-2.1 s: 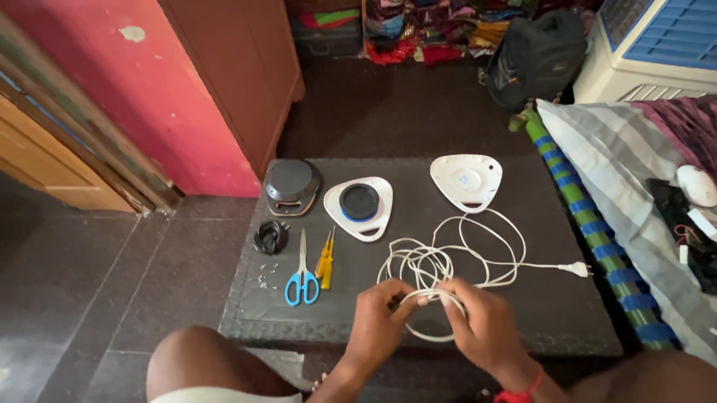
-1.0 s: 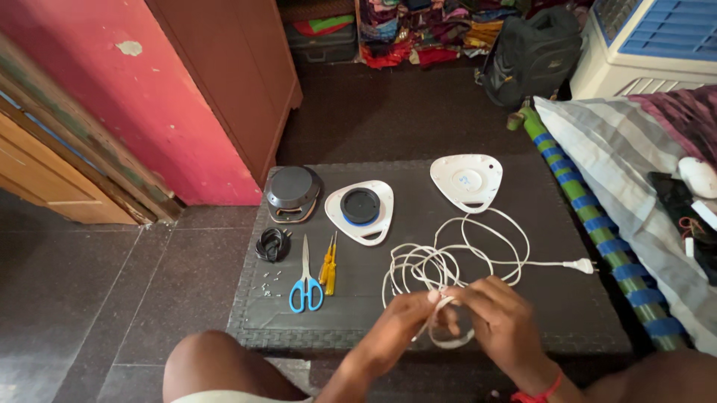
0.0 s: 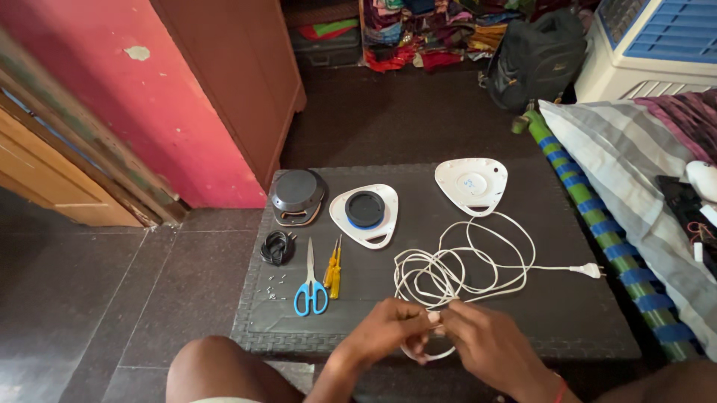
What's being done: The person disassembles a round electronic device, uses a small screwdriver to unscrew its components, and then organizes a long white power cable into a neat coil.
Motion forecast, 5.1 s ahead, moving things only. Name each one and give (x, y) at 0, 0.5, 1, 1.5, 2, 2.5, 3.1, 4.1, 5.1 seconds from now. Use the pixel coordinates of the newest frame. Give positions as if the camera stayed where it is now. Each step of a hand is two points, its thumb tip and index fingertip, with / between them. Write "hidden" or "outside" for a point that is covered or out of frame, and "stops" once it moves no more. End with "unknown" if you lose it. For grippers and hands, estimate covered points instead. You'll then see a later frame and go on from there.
long white power cable: (432, 293) (434, 292) (433, 290) (435, 291) (421, 287) (434, 295) (434, 288) (445, 287) (447, 306)
left hand: (437, 314)/(433, 338) (439, 313)/(436, 343) (433, 298)/(451, 324) (435, 297)/(436, 323) (376, 263)/(379, 279) (395, 283)/(410, 293) (386, 280)/(408, 268) (399, 276)/(417, 264) (430, 289)/(423, 323)
right hand: (451, 331)/(442, 319) (447, 316)/(441, 314) (454, 305)/(446, 310) (452, 301)/(440, 302) (437, 324)/(437, 334) (476, 287)/(482, 301) (419, 344)/(409, 326) (429, 332)/(432, 347) (445, 331)/(430, 301)

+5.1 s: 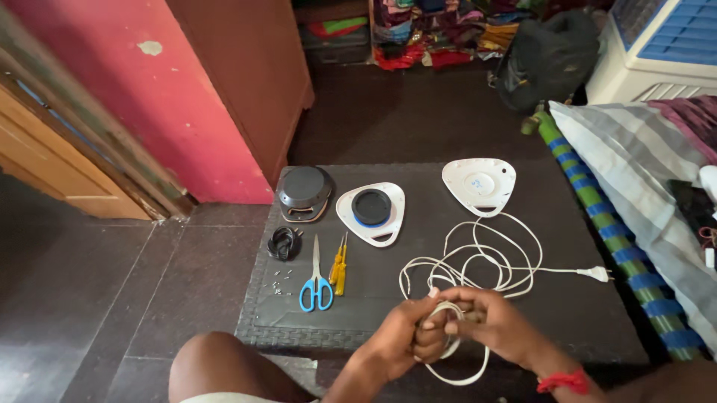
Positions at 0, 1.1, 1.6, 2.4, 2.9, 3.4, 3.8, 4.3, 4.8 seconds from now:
long white power cable: (450, 307) (442, 298) (438, 290) (446, 295) (446, 295) (420, 295) (414, 279) (443, 319) (450, 315)
left hand: (432, 290)/(425, 323) (381, 260)/(413, 282) (419, 281)/(455, 308) (430, 285)/(464, 312) (419, 283)/(441, 285) (346, 257)/(374, 283) (288, 232)/(299, 275) (358, 259)/(356, 294) (375, 262)/(370, 291)
right hand: (448, 332)/(433, 302) (485, 311)/(482, 315) (447, 288)/(448, 286) (460, 294)/(470, 293) (442, 311)/(431, 292) (428, 331)/(419, 318) (482, 284)/(480, 255) (546, 279)/(550, 241) (466, 361)/(472, 352)

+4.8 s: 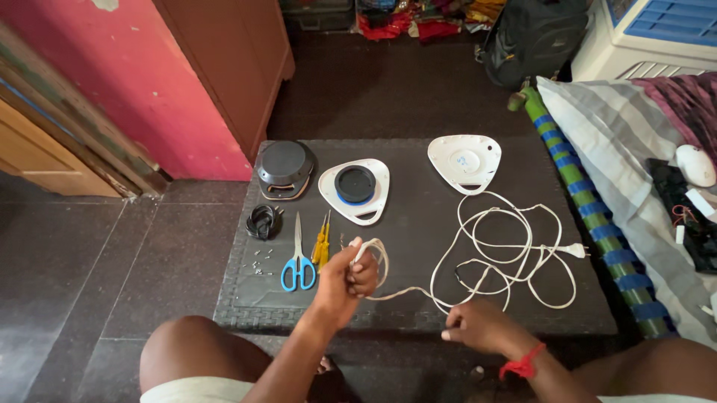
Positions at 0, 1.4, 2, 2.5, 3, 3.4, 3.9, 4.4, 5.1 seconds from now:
long white power cable: (431, 293) (431, 296) (401, 270) (401, 272) (431, 305) (416, 294) (415, 301) (421, 287) (432, 283)
left hand: (356, 241)/(350, 271) (433, 301)/(415, 320) (396, 263)/(419, 267) (362, 241)/(375, 267) (412, 274)/(411, 306) (428, 283)/(421, 315) (423, 286)/(416, 310) (398, 263)/(391, 285) (397, 268)/(393, 285)
right hand: (446, 337)/(451, 327) (442, 284)/(464, 293) (423, 300)/(404, 267) (439, 296)/(435, 309) (440, 319)/(414, 284) (426, 299)/(424, 305) (422, 310)/(415, 305) (479, 255)/(473, 244) (490, 318)/(501, 319)

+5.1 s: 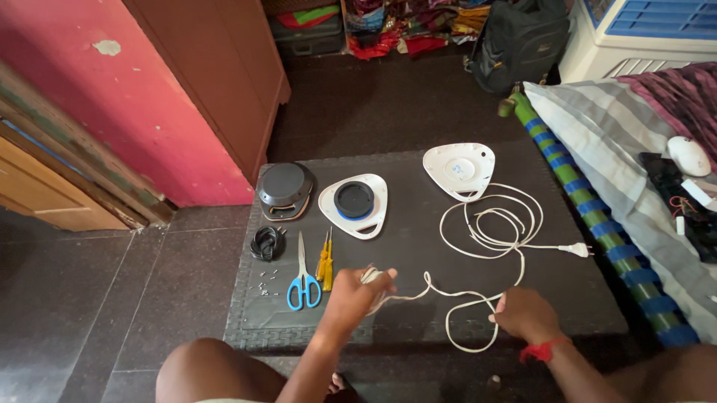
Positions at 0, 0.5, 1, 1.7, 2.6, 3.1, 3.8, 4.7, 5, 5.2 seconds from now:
long white power cable: (429, 287) (424, 281) (448, 281) (450, 295) (410, 299) (394, 235) (385, 275) (408, 291) (421, 307) (422, 290)
left hand: (391, 273)/(389, 291) (388, 303)/(385, 290) (400, 340)/(386, 319) (390, 320)/(379, 308) (406, 319)/(402, 312) (310, 262)/(310, 267) (396, 288)/(385, 283) (390, 277)/(402, 294) (430, 314)/(427, 324) (426, 298)/(420, 318)
right hand: (492, 318)/(503, 318) (489, 279)/(491, 282) (527, 230)/(519, 232) (519, 266)/(522, 280) (474, 263)/(466, 270) (608, 228)/(604, 223) (415, 314)/(410, 259) (426, 287)/(438, 292) (426, 279)/(442, 284) (429, 279)/(433, 283)

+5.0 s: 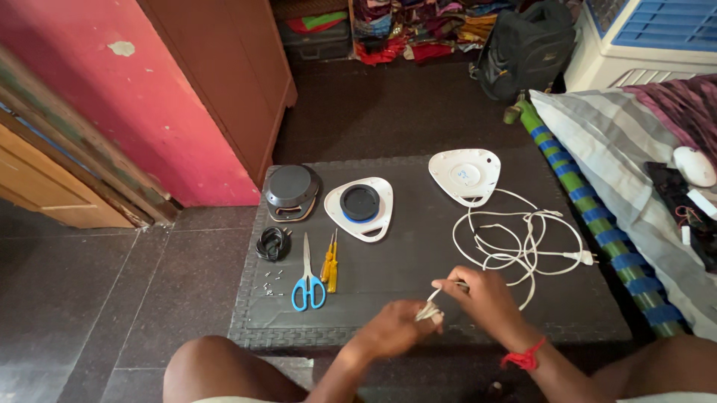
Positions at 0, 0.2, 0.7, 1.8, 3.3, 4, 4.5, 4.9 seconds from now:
long white power cable: (430, 311) (431, 294) (403, 286) (435, 316) (438, 310) (390, 290) (348, 261) (346, 252)
left hand: (440, 318)/(436, 329) (436, 303)/(428, 323) (391, 274)/(416, 275) (431, 293)/(449, 327) (427, 281)/(461, 316) (378, 261)/(393, 256) (308, 236)/(333, 227) (304, 233)/(329, 224)
right hand: (436, 284)/(451, 290) (438, 284)/(442, 288) (423, 321)/(403, 281) (452, 290)/(462, 296) (470, 297)/(473, 298) (407, 352)/(395, 342) (497, 312)/(489, 315) (585, 215)/(585, 208)

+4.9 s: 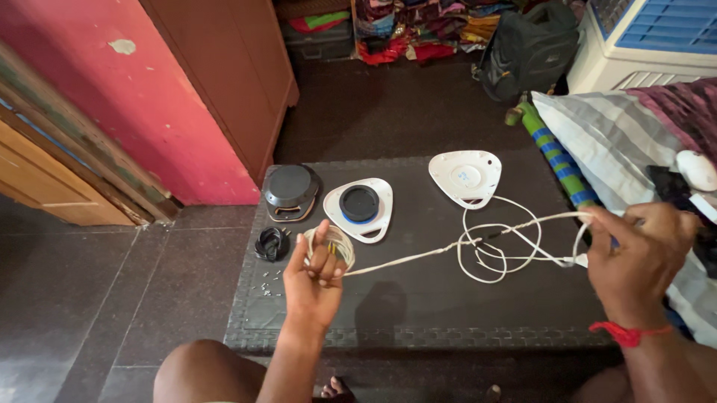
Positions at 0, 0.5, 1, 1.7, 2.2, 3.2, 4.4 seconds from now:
long white power cable: (342, 255) (344, 261) (371, 268) (427, 320) (415, 305) (374, 282) (399, 288)
left hand: (301, 235)/(326, 226) (305, 245)/(329, 235) (339, 255)/(355, 263) (413, 291)/(420, 324) (422, 300)/(422, 327) (357, 262)/(379, 268) (402, 277)/(423, 281)
right hand: (586, 221)/(586, 214) (533, 267)/(529, 261) (442, 314)/(434, 291) (450, 298)/(463, 311) (436, 325)/(424, 312) (419, 346)/(414, 354) (416, 351)/(419, 372)

